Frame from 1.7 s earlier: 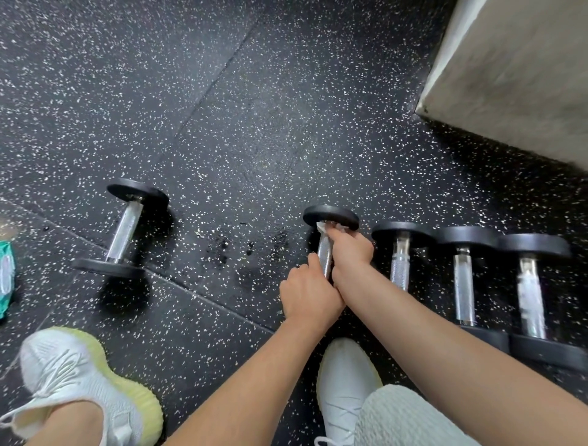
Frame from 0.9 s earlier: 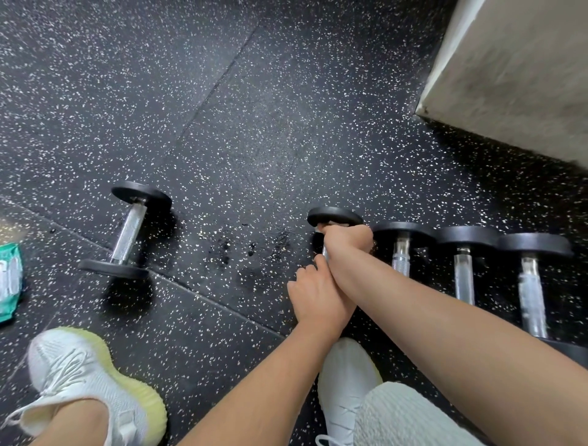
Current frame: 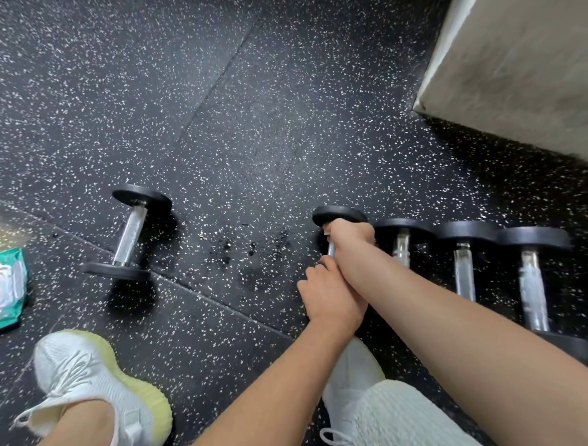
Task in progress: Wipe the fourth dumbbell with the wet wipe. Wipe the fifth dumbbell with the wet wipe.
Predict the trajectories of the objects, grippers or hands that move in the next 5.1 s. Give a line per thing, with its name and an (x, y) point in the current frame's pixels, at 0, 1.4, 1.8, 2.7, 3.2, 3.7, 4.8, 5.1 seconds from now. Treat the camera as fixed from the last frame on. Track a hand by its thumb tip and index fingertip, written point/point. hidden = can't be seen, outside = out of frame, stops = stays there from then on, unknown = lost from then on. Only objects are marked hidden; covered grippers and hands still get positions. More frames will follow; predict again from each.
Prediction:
white wet wipe: (326, 227) (109, 248) hidden hidden hidden hidden outside outside
small black dumbbell with chrome handle: (333, 250) (336, 269) stops
left hand: (352, 284)/(329, 266) (160, 311)/(149, 268) unknown
right hand: (320, 231)/(334, 234) (71, 244)/(121, 219) unknown

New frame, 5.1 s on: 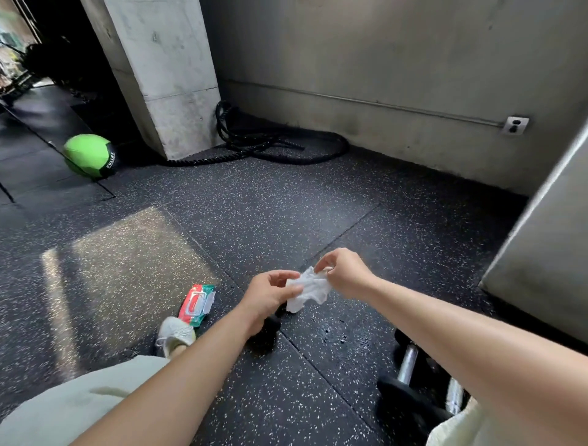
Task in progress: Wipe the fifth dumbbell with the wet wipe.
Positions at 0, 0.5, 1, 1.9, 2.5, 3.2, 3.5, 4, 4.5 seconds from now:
white wet wipe: (309, 288) (289, 310) (300, 309) (283, 291) (277, 310) (276, 306) (282, 292) (283, 301) (285, 293)
small black dumbbell with chrome handle: (274, 315) (274, 315) (278, 293) (281, 305) stops
left hand: (301, 293)/(301, 281) (284, 305)/(282, 307) (284, 296)/(287, 303) (293, 321)/(261, 309) (295, 325)/(262, 305) (292, 325)/(262, 302) (292, 325)/(265, 300) (285, 313)/(267, 300) (287, 315)/(268, 300)
right hand: (330, 274)/(315, 273) (297, 311)/(304, 307) (301, 302)/(302, 308) (291, 291)/(288, 292) (285, 308)/(278, 309) (284, 306)/(277, 308) (288, 291)/(282, 292) (287, 300)/(286, 300) (288, 292)/(288, 295)

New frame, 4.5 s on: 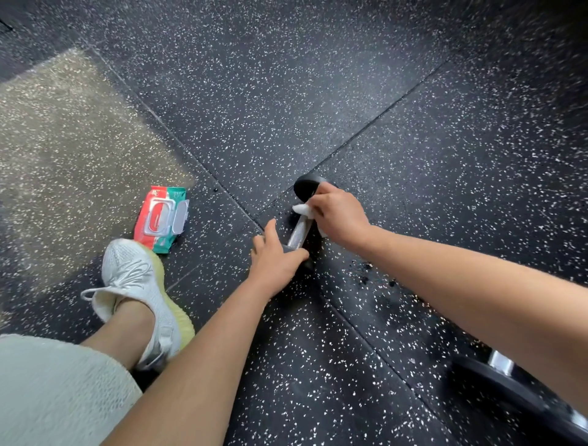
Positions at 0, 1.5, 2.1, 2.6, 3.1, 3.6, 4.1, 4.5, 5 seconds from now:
white wet wipe: (304, 211) (306, 220) (300, 245) (308, 232) (317, 226) (321, 217) (313, 233) (314, 237) (318, 245)
small black dumbbell with chrome handle: (301, 227) (311, 231) (314, 231) (315, 233) (323, 236) (324, 233) (323, 234) (325, 235) (331, 237)
left hand: (309, 252)/(274, 220) (322, 262)/(271, 228) (325, 266)/(274, 229) (317, 257)/(279, 230) (337, 269)/(281, 236) (335, 266)/(282, 235) (336, 268)/(285, 236) (325, 258)/(289, 235) (336, 260)/(293, 239)
right hand: (310, 209)/(310, 213) (311, 215)/(313, 217) (312, 245)/(309, 246) (320, 230)/(314, 232) (325, 224)/(323, 227) (332, 216)/(325, 217) (326, 237)/(320, 236) (326, 245)/(323, 241) (331, 247)/(324, 249)

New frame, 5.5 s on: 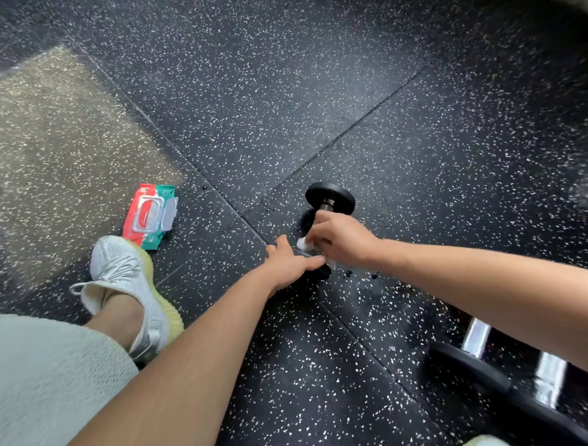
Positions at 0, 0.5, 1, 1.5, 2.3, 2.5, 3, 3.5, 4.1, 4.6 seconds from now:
white wet wipe: (304, 245) (307, 242) (316, 238) (329, 228) (330, 234) (329, 241) (328, 253) (335, 249) (349, 233) (341, 241)
small black dumbbell with chrome handle: (316, 231) (317, 232) (325, 233) (330, 235) (334, 237) (338, 236) (345, 239) (348, 241) stops
left hand: (323, 256)/(281, 234) (329, 259)/(285, 233) (338, 261)/(290, 236) (344, 268)/(296, 235) (351, 274)/(301, 237) (354, 277)/(303, 238) (351, 283)/(311, 240) (356, 282)/(313, 237) (357, 281)/(311, 240) (349, 275)/(315, 240)
right hand: (314, 246)/(308, 247) (317, 239)/(310, 239) (325, 238)/(315, 238) (338, 229)/(331, 228) (337, 233)/(331, 234) (341, 243)/(332, 244) (340, 258)/(332, 257) (346, 250)/(339, 247) (356, 233)/(350, 231) (350, 244)/(345, 244)

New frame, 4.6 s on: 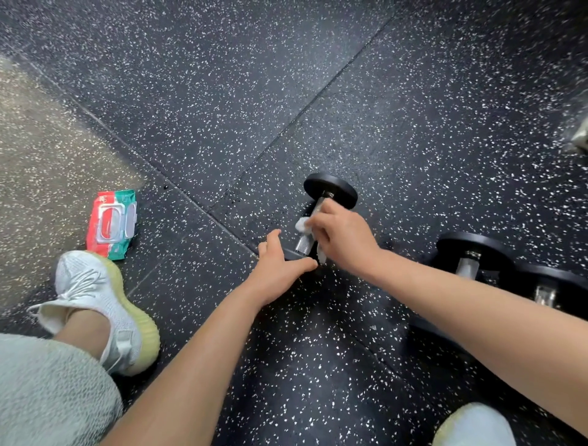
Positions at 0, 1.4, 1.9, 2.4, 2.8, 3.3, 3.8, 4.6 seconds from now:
white wet wipe: (304, 225) (308, 239) (322, 237) (328, 232) (329, 227) (334, 223) (334, 220) (347, 223)
small black dumbbell with chrome handle: (312, 227) (322, 227) (330, 235) (330, 236) (332, 235) (335, 238) (337, 238) (345, 242)
left hand: (315, 261)/(280, 227) (320, 262)/(288, 230) (344, 274)/(299, 233) (338, 271)/(303, 234) (340, 272)/(303, 235) (348, 275)/(302, 234) (350, 276)/(301, 234) (361, 281)/(311, 240)
right hand: (314, 228)/(309, 228) (320, 245)/(311, 243) (333, 235)/(325, 236) (336, 228)/(328, 227) (336, 225)/(336, 229) (343, 219)/(341, 223) (343, 219)/(342, 224) (356, 220)/(354, 225)

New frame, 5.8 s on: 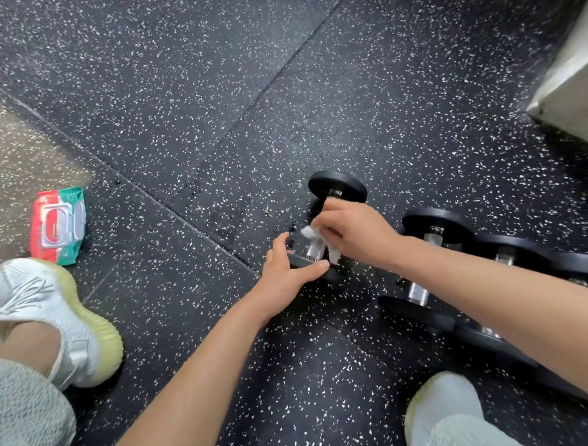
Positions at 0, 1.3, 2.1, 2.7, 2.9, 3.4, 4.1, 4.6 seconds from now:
white wet wipe: (313, 235) (327, 232) (336, 234) (343, 213) (336, 243) (339, 267) (374, 282) (370, 268)
small black dumbbell with chrome handle: (322, 230) (338, 235) (346, 239) (348, 238) (351, 237) (358, 238) (364, 240) (362, 240)
left hand: (330, 262)/(291, 230) (350, 271)/(306, 234) (358, 274)/(313, 236) (352, 273)/(318, 237) (360, 275)/(320, 237) (368, 286)/(323, 238) (380, 287)/(331, 236) (379, 288)/(331, 235)
right hand: (321, 228)/(315, 231) (339, 226)/(336, 228) (367, 247)/(359, 241) (366, 230)/(362, 224) (354, 244)/(351, 245) (353, 266)/(341, 268) (357, 272)/(362, 273) (356, 273)/(368, 269)

